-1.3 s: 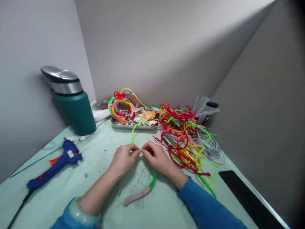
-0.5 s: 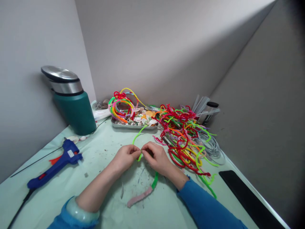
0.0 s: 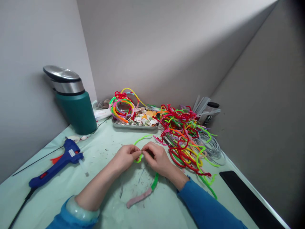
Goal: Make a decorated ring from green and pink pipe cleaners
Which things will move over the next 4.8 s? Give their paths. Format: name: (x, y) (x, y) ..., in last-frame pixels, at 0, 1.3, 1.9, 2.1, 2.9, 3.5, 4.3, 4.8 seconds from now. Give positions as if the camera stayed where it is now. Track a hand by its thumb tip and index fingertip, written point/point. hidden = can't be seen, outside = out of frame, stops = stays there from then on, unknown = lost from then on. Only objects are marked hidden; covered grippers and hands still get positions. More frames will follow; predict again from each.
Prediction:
lime green pipe cleaner: (137, 142) (139, 141) (142, 144) (142, 148) (122, 175) (135, 182) (120, 130) (130, 133)
left hand: (143, 152)/(139, 157) (140, 155)/(141, 154) (141, 149)/(140, 155) (142, 149)/(140, 156) (142, 145)/(139, 151) (142, 151)/(135, 157) (140, 142)/(138, 154) (142, 150)/(145, 148)

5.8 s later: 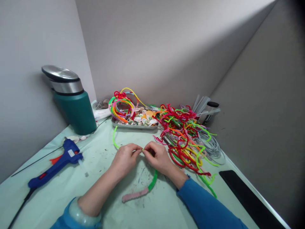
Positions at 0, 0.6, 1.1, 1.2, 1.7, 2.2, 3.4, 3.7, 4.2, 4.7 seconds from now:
thin headband partly wrapped in pink and green: (155, 176) (156, 176) (156, 177) (156, 177) (156, 177) (155, 177) (155, 174) (154, 170) (154, 168) (154, 167)
lime green pipe cleaner: (116, 145) (120, 144) (121, 143) (121, 143) (121, 144) (122, 142) (140, 155) (138, 154) (137, 149) (136, 149)
left hand: (140, 150)/(143, 151) (143, 151)/(142, 153) (142, 151)/(142, 149) (142, 152)/(142, 148) (140, 153)/(141, 150) (141, 154)/(142, 148) (141, 147)/(141, 145) (139, 143)/(139, 143) (133, 141)/(130, 139) (133, 143)/(131, 146)
right hand: (145, 151)/(145, 154) (145, 152)/(145, 153) (145, 152)/(142, 153) (145, 153)/(142, 153) (145, 152)/(143, 154) (144, 153)/(141, 153) (148, 149)/(146, 150) (152, 146)/(150, 147) (154, 144)/(152, 145) (155, 144)/(153, 145)

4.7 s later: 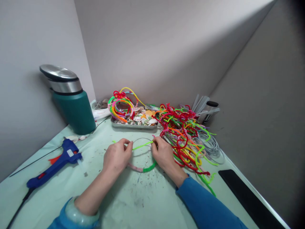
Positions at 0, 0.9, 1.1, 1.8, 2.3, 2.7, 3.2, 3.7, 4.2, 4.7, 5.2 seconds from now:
thin headband partly wrapped in pink and green: (153, 166) (153, 165) (153, 165) (154, 166) (156, 173) (156, 177) (158, 178) (160, 179) (159, 178) (156, 176) (156, 174)
lime green pipe cleaner: (135, 148) (136, 145) (134, 145) (137, 139) (140, 141) (115, 144) (114, 143) (111, 146) (108, 155) (104, 162) (105, 160)
left hand: (132, 142)/(131, 146) (134, 145)/(129, 146) (133, 146)/(131, 143) (133, 142)/(136, 138) (134, 143)/(139, 140) (142, 152)/(147, 151) (140, 153)/(142, 153) (142, 151)/(141, 155) (144, 148)/(140, 149) (144, 148)/(141, 149) (145, 149)/(144, 151)
right hand: (154, 144)/(153, 144) (155, 143)/(153, 144) (155, 143)/(154, 144) (154, 144)/(153, 146) (147, 149)/(146, 152) (145, 154)/(140, 154) (144, 155)/(142, 158) (143, 156)/(141, 157) (144, 155)/(143, 156) (145, 154)/(143, 152) (147, 150)/(144, 151)

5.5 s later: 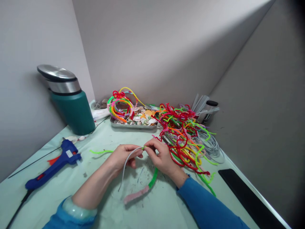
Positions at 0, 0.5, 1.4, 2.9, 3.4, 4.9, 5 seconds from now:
lime green pipe cleaner: (110, 151) (109, 157) (114, 153) (119, 148) (122, 148) (124, 151) (125, 151)
left hand: (144, 149)/(144, 151) (144, 144)/(148, 150) (145, 145)/(145, 152) (142, 151)/(141, 164) (144, 154)/(141, 165) (148, 162)/(150, 160) (147, 161)/(151, 158)
right hand: (147, 148)/(146, 150) (151, 143)/(149, 144) (149, 145)/(148, 147) (147, 149)/(146, 151) (148, 152)/(147, 153) (151, 153)/(150, 155) (152, 152)/(151, 154)

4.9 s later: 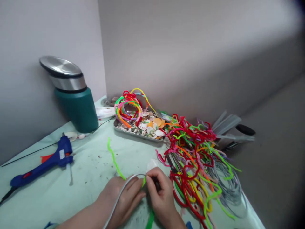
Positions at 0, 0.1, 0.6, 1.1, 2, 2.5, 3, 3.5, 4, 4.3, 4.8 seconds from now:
thin headband partly wrapped in pink and green: (152, 215) (151, 215) outside outside outside (154, 227) outside outside outside outside outside
lime green pipe cleaner: (117, 167) (119, 167) (108, 167) (119, 186) (139, 191) (167, 163) (172, 164) (175, 175) (171, 176) (171, 174) (166, 179)
left hand: (141, 192)/(144, 188) (140, 191)/(146, 186) (132, 191)/(139, 186) (148, 226)/(158, 212) (151, 227)/(161, 215) (157, 198)/(155, 197) (163, 196)/(163, 197) (151, 202)/(153, 197) (156, 197)/(152, 195) (158, 203)/(153, 199) (164, 226)/(155, 207)
right hand: (148, 179)/(146, 181) (149, 177)/(147, 179) (146, 186)/(145, 188) (157, 209)/(157, 208) (150, 207)/(151, 206) (150, 199)/(149, 198) (155, 198)/(152, 197) (157, 208)/(158, 212) (156, 207)/(156, 212) (157, 207)/(157, 213) (160, 201)/(157, 208)

